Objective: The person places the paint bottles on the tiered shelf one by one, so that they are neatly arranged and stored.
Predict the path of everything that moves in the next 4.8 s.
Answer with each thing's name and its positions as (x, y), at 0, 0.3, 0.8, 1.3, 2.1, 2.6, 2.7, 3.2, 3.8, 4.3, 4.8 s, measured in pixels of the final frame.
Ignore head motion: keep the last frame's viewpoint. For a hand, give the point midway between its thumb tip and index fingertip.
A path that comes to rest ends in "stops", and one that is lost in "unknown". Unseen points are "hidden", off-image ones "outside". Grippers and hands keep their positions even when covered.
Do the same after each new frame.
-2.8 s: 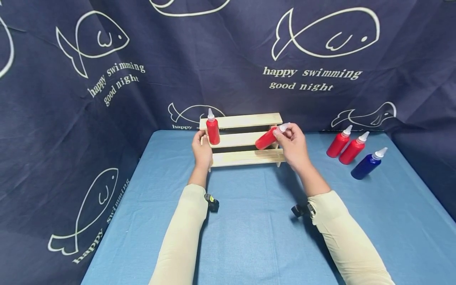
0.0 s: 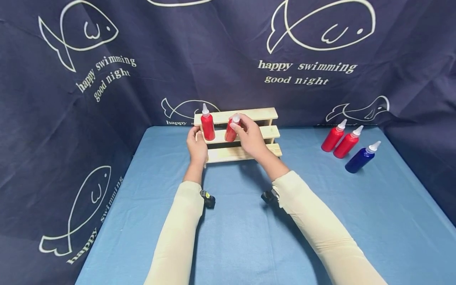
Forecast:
right hand: (234, 122) (231, 120) (229, 115) (226, 114) (225, 115) (231, 119) (233, 121) (239, 127) (257, 128) (279, 124) (302, 121)

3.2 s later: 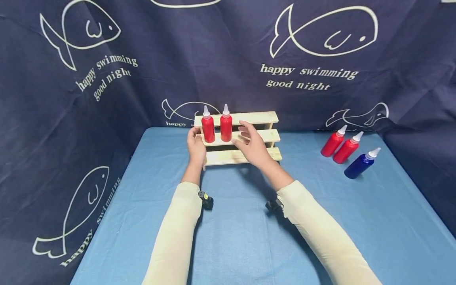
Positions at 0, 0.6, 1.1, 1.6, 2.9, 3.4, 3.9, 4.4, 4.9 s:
red paint bottle: (333, 143) (333, 143) (333, 143) (333, 143) (333, 143) (335, 138) (331, 139) (328, 140) (311, 143)
right hand: (240, 130) (258, 131) (280, 127) (303, 125) (344, 126) (344, 131) (336, 132) (328, 134) (324, 127)

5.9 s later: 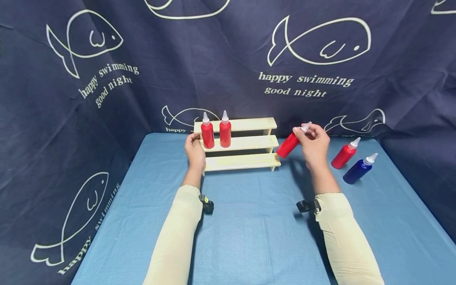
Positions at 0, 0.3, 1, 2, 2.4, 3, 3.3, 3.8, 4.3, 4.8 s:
red paint bottle: (290, 143) (286, 141) (281, 139) (275, 138) (272, 137) (259, 135) (254, 135) (247, 134) (244, 133) (242, 132)
right hand: (303, 128) (300, 127) (295, 127) (277, 132) (273, 132) (261, 130) (257, 131) (249, 130) (246, 129) (245, 132)

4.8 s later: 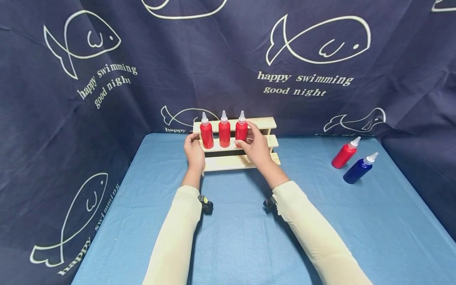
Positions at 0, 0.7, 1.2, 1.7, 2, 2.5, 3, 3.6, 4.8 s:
right hand: (244, 132) (247, 138) (258, 140) (280, 138) (287, 136) (294, 139) (306, 141) (331, 140) (389, 150)

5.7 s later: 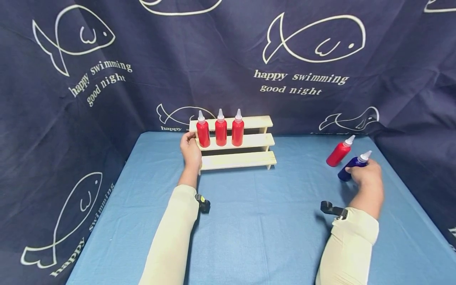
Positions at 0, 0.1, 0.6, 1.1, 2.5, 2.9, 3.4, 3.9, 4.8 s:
blue paint bottle: (353, 167) (353, 167) (345, 166) (331, 163) (297, 141) (289, 135) (279, 132) (270, 132) (262, 134)
right hand: (364, 166) (364, 167) (357, 164) (343, 157) (302, 137) (295, 132) (284, 129) (274, 130) (267, 132)

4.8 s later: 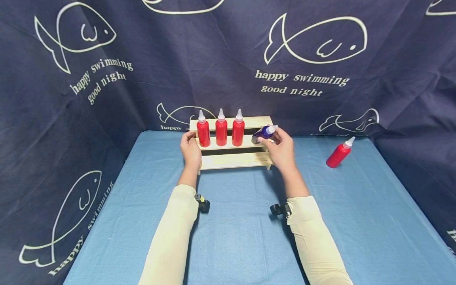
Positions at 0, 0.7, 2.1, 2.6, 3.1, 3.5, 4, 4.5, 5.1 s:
right hand: (267, 133) (265, 130) (265, 135) (284, 134) (316, 130) (328, 133) (363, 138) (358, 149) (344, 148)

